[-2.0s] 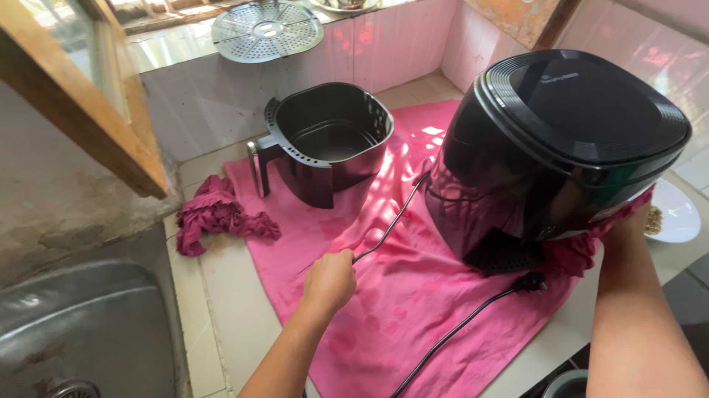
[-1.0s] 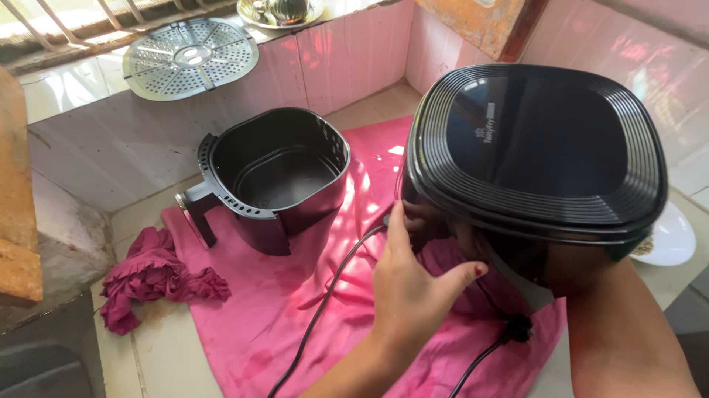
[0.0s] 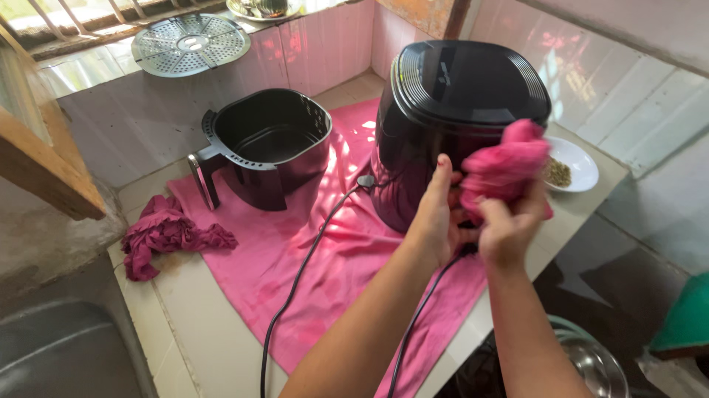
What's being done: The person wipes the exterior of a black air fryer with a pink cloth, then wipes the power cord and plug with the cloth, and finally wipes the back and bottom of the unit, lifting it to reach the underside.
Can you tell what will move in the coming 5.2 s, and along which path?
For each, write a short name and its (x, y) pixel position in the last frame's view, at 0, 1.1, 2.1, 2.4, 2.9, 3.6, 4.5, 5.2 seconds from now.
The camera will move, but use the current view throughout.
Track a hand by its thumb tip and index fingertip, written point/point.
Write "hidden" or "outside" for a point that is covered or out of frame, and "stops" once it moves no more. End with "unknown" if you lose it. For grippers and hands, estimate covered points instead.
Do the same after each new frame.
black air fryer: (456, 133) (459, 124) (460, 127) (455, 129) (464, 128) (437, 113) (443, 96) (494, 144)
pink wiping cloth: (504, 171) (443, 179) (445, 180) (401, 165) (386, 103) (361, 121) (358, 116) (386, 240)
left hand: (444, 168)/(468, 175) (472, 208)/(476, 199) (442, 198)/(437, 194) (412, 192)/(404, 170) (398, 127)/(383, 109) (353, 108)/(356, 109) (361, 126)/(356, 126) (387, 214)/(388, 223)
right hand: (486, 200)/(523, 153) (490, 102)/(478, 93) (501, 87)/(475, 95) (491, 93)/(478, 93) (487, 82)/(482, 78) (491, 96)/(484, 91) (495, 93)/(485, 91) (434, 196)/(425, 188)

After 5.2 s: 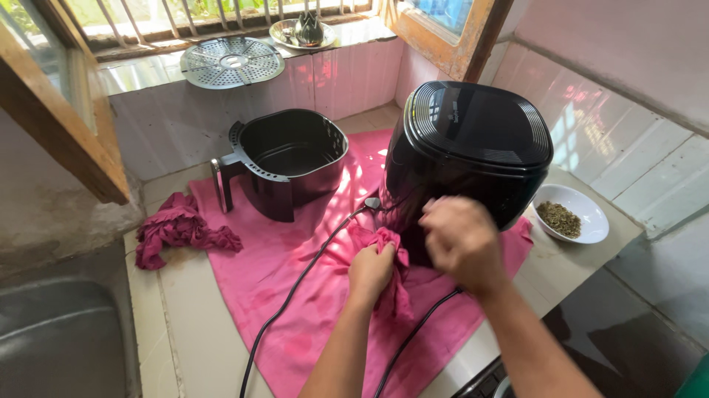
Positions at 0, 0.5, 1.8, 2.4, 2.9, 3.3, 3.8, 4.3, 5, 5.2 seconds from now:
black air fryer: (465, 166) (465, 166) (465, 166) (465, 166) (465, 166) (465, 166) (485, 162) (481, 170) (481, 181) (484, 181)
pink wiping cloth: (388, 263) (492, 143) (480, 267) (422, 235) (465, 254) (470, 217) (450, 212) (439, 215) (406, 251) (445, 193)
left hand: (392, 238)/(393, 247) (387, 218)/(385, 207) (483, 304)/(454, 219) (404, 250)/(405, 230) (430, 294)/(441, 265) (398, 256)/(400, 233) (432, 171)/(440, 137) (398, 171)/(438, 149) (428, 165)/(435, 155) (432, 157)/(435, 155)
right hand: (434, 225)/(427, 216) (490, 141)/(502, 111) (490, 277)/(479, 240) (444, 261)/(444, 241) (448, 268)/(465, 236) (453, 242)/(451, 228) (446, 243)/(439, 229) (409, 242)/(402, 224) (382, 266)/(376, 255) (410, 215)/(406, 198)

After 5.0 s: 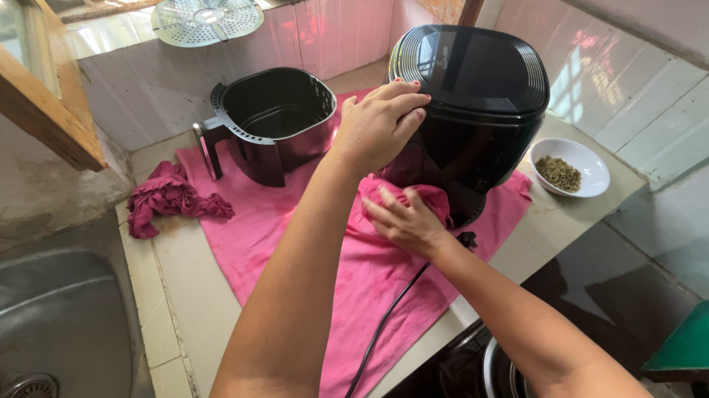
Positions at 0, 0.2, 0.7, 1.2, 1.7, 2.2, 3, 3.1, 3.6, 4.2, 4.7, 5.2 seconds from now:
black air fryer: (465, 116) (468, 113) (469, 113) (469, 123) (470, 124) (463, 129) (455, 136) (457, 123) stops
pink wiping cloth: (399, 207) (436, 142) (429, 146) (416, 151) (419, 145) (416, 143) (418, 191) (442, 151) (438, 145) (451, 119) (441, 131) (436, 139)
left hand: (417, 111)/(425, 102) (419, 101)/(425, 101) (420, 113)/(424, 95) (417, 114)/(422, 94) (413, 117)/(419, 92) (410, 112)/(418, 90) (429, 135)/(420, 92) (427, 141)/(424, 101) (424, 176)/(425, 159) (426, 161)/(436, 140) (418, 171)/(426, 152) (422, 176)/(435, 155)
right hand: (375, 222)/(369, 211) (400, 168)/(396, 149) (406, 182)/(398, 169) (397, 179)/(389, 163) (409, 181)/(399, 173) (403, 181)/(398, 170) (410, 215)/(401, 210) (429, 192)/(421, 185) (437, 183)/(437, 178) (446, 162)/(448, 151) (443, 172)/(444, 163) (445, 177)/(441, 166)

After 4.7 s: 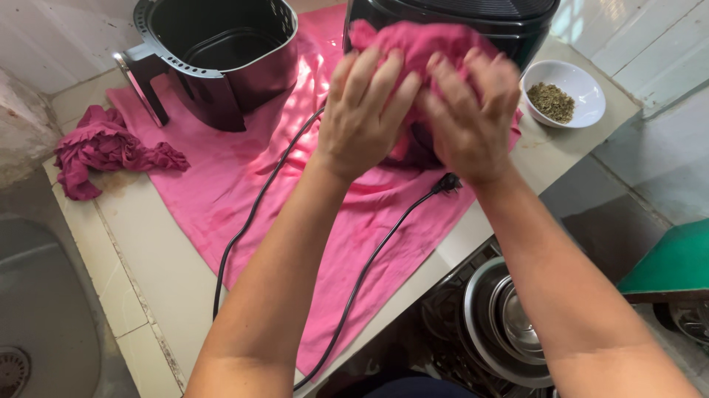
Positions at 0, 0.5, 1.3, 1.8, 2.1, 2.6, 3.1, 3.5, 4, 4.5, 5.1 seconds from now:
black air fryer: (454, 28) (454, 28) (454, 28) (454, 28) (454, 28) (454, 28) (454, 28) (454, 28) (454, 28) (454, 28) (429, 2)
pink wiping cloth: (423, 55) (417, 66) (413, 102) (405, 54) (376, 124) (378, 154) (439, 117) (510, 27) (436, 97) (353, 116) (339, 39)
left hand: (397, 108)/(406, 84) (401, 114)/(417, 87) (402, 136)/(415, 118) (396, 106)/(407, 85) (373, 144)/(384, 123) (370, 166)/(381, 142) (439, 152)/(456, 135) (513, 87)/(538, 49) (439, 130)/(450, 104) (366, 145)/(350, 110) (358, 46)/(314, 29)
right hand: (426, 108)/(428, 96) (428, 114)/(424, 101) (421, 144)/(410, 129) (413, 112)/(407, 96) (396, 151)/(386, 142) (389, 168)/(380, 162) (445, 156)/(443, 145) (495, 87)/(534, 67) (446, 132)/(447, 121) (355, 134)/(343, 121) outside

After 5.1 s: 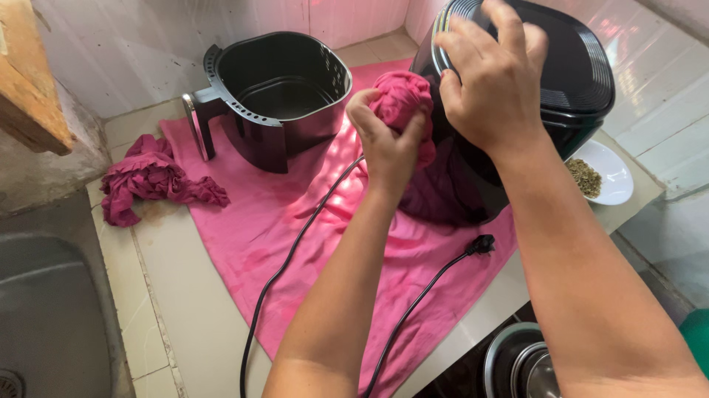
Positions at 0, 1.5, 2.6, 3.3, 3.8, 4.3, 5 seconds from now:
black air fryer: (526, 111) (497, 80) (454, 78) (455, 95) (484, 112) (492, 117) (492, 117)
pink wiping cloth: (403, 105) (413, 49) (393, 104) (391, 130) (390, 151) (397, 148) (396, 169)
left hand: (421, 114)/(380, 94) (415, 35)/(406, 26) (398, 81)/(385, 78) (398, 119)/(378, 110) (405, 149)/(379, 136) (413, 157)/(384, 141) (418, 178)/(391, 161)
right hand: (455, 76)/(447, 48) (454, 103)/(463, 58) (459, 113)/(465, 67) (458, 96)/(464, 67) (465, 86)/(466, 62) stops

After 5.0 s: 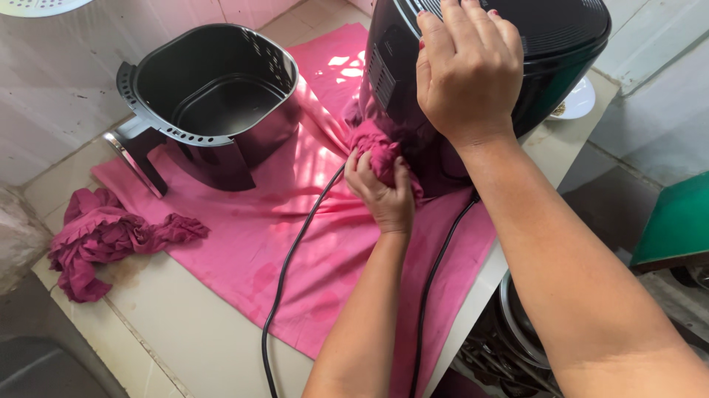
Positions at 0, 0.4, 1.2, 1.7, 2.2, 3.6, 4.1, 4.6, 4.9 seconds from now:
black air fryer: (482, 72) (485, 76) (470, 74) (465, 74) (468, 69) (475, 69) (480, 56) stops
pink wiping cloth: (377, 151) (387, 116) (356, 117) (348, 99) (350, 44) (349, 78) (398, 164) (406, 169) (400, 193)
black power cord with plug: (277, 296) (277, 296) (277, 296) (277, 296) (277, 296) (277, 296) (277, 296) (277, 296) (329, 180)
left hand: (402, 155)/(369, 145) (416, 137)/(380, 122) (358, 103)/(337, 95) (352, 84)/(333, 76) (351, 36)/(336, 30) (351, 65)/(332, 54) (362, 161)/(375, 151) (418, 271)/(417, 265) (334, 191)/(329, 190)
right hand: (436, 45)/(431, 19) (434, 48)/(430, 19) (428, 45)/(421, 16) (423, 41)/(414, 12) (422, 40)/(407, 7) (428, 41)/(419, 16) (390, 204)/(385, 173) (422, 187)/(410, 164) (411, 213)/(394, 192)

